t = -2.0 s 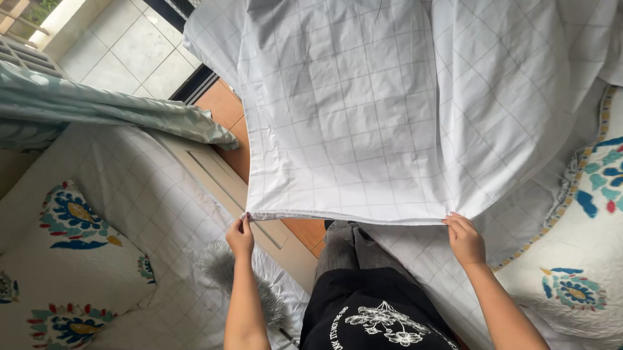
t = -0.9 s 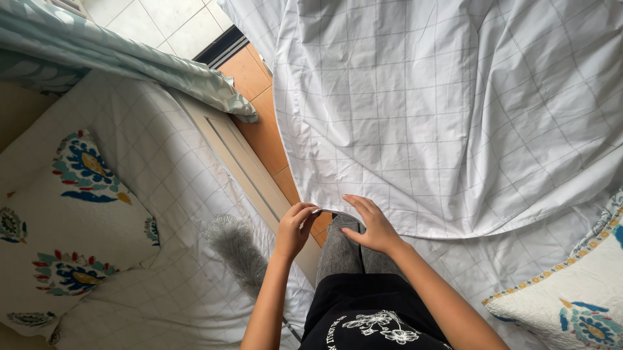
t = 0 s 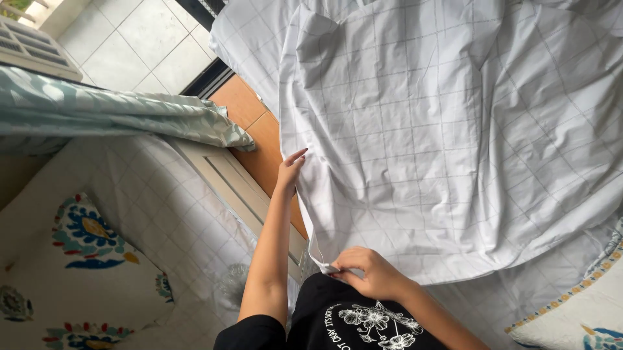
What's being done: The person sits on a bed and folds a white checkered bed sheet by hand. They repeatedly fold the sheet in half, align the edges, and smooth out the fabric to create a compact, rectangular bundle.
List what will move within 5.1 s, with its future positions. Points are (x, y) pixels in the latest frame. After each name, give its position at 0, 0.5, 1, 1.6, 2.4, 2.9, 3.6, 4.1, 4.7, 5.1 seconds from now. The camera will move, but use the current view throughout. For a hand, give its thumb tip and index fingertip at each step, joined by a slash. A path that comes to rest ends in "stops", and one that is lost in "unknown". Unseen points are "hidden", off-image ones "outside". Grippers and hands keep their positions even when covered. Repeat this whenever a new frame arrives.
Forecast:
white checkered bed sheet: (433, 136) (407, 114) (391, 103) (413, 108) (405, 128) (420, 122) (428, 118) (432, 117) (420, 119) (411, 116)
left hand: (303, 156)/(304, 148) (301, 88)/(303, 79) (264, 19)/outside (289, 140)/(294, 129) (205, 185)/(207, 177) (180, 174)/(179, 171) (172, 180)/(171, 176) (190, 178)/(187, 176) (220, 148)/(215, 145) (379, 180)/(383, 167)
right hand: (341, 277)/(335, 270) (337, 280)/(336, 268) (312, 252)/(304, 245) (285, 214)/(277, 209) (356, 204)/(349, 192) (456, 201)/(469, 191) (450, 194)/(458, 181) (455, 183)/(462, 178) (463, 184)/(463, 180) (462, 183)/(461, 173)

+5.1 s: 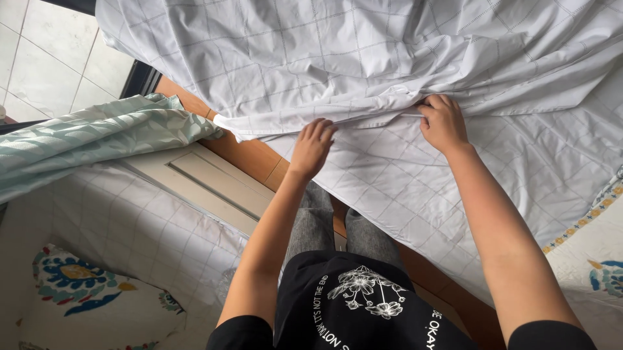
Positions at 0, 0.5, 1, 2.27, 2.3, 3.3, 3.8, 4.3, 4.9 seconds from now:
white checkered bed sheet: (350, 60) (353, 66) (352, 68) (362, 77) (363, 76) (349, 66) (351, 70) (348, 73) (355, 71)
left hand: (334, 141)/(335, 126) (346, 136)/(356, 123) (343, 134)/(347, 125) (355, 174)/(356, 167) (355, 175)/(356, 167) (328, 187)/(337, 175) (331, 181)/(338, 171) (335, 178)/(339, 169) (326, 177)/(335, 165)
right hand: (422, 120)/(419, 110) (429, 126)/(428, 126) (408, 138)/(417, 122) (400, 155)/(408, 144) (400, 154)/(407, 143) (431, 144)/(434, 142) (441, 152)/(445, 144) (422, 148)/(426, 147) (437, 141)/(436, 142)

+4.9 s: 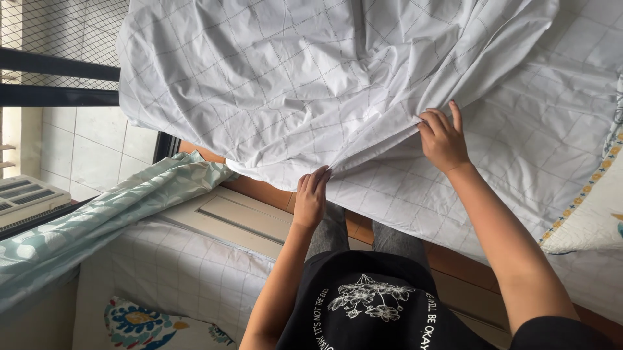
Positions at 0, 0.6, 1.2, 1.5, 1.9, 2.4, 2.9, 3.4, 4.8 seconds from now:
white checkered bed sheet: (326, 83) (348, 89) (348, 91) (334, 101) (309, 116) (295, 99) (271, 108) (265, 104) (307, 103)
left hand: (323, 184)/(329, 171) (351, 182)/(351, 174) (321, 210)/(318, 206) (267, 235)/(263, 232) (166, 248)/(160, 248) (74, 295)/(62, 294) (57, 317)/(41, 318) (44, 326)/(29, 328) (217, 233)/(213, 230)
right hand: (422, 127)/(422, 128) (515, 180)/(512, 174) (538, 162)/(532, 163) (444, 193)/(445, 188) (374, 237)/(384, 230) (343, 170)/(334, 163) (326, 166)/(324, 150) (326, 150)/(325, 136) (457, 180)/(454, 175)

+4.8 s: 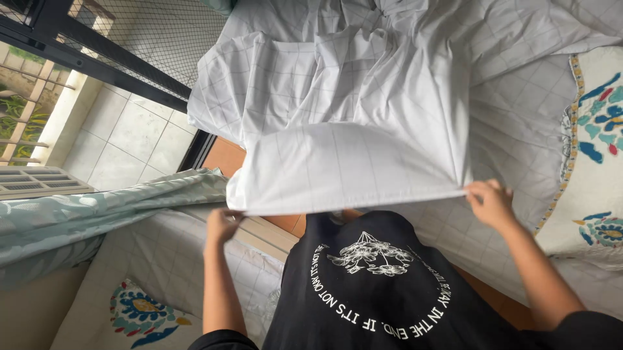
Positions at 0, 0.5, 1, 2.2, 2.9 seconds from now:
white checkered bed sheet: (346, 112) (372, 70) outside (365, 91) (376, 78)
left hand: (243, 217)/(240, 215) (220, 122)/(224, 122) (142, 51)/(140, 45) (282, 182)/(272, 169) (378, 160)/(380, 154)
right hand: (467, 195)/(465, 192) (484, 107)/(481, 106) (558, 77)/(555, 71) (409, 187)/(408, 182) (397, 161)/(398, 156)

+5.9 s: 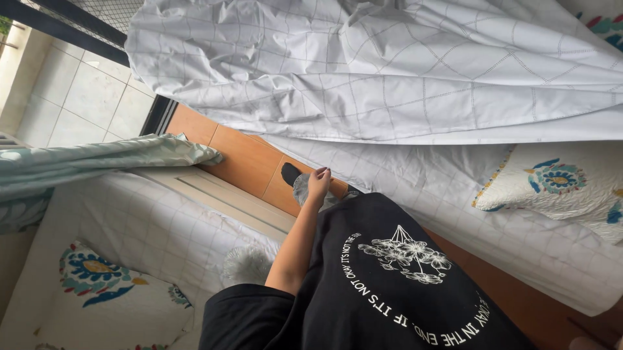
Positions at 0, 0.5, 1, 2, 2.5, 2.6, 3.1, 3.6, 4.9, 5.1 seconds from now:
white checkered bed sheet: hidden (366, 74) (354, 93) (355, 90) (346, 97) (344, 99) (334, 116) (327, 122) (335, 124) (330, 126)
left hand: (331, 169)/(323, 166) (317, 136)/(318, 139) (291, 165)/(286, 166) (208, 164)/(201, 156) (211, 170)/(205, 163) (212, 172)/(205, 163) (219, 170)/(213, 164) (221, 171)/(213, 164) (216, 164)/(212, 156) (213, 166)/(209, 158)

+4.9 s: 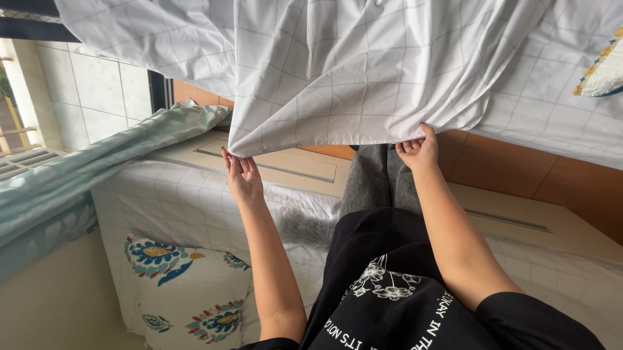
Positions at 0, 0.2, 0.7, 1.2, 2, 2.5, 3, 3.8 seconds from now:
white checkered bed sheet: (346, 66) (340, 70) (336, 74) (332, 41) (330, 1) (331, 7) (322, 8) outside
left hand: (230, 157)/(223, 149) (227, 160)/(221, 152) (229, 160)/(222, 153) (233, 160)/(226, 153) (404, 99)/(407, 92) (414, 103)/(417, 104) (374, 112)/(378, 108) (238, 140)/(238, 127)
right hand: (423, 123)/(416, 127) (414, 128)/(413, 128) (441, 145)/(443, 142) (494, 111)/(505, 110) (489, 86)/(493, 72) (463, 83)/(454, 83) (474, 61)/(465, 62) (466, 1)/outside

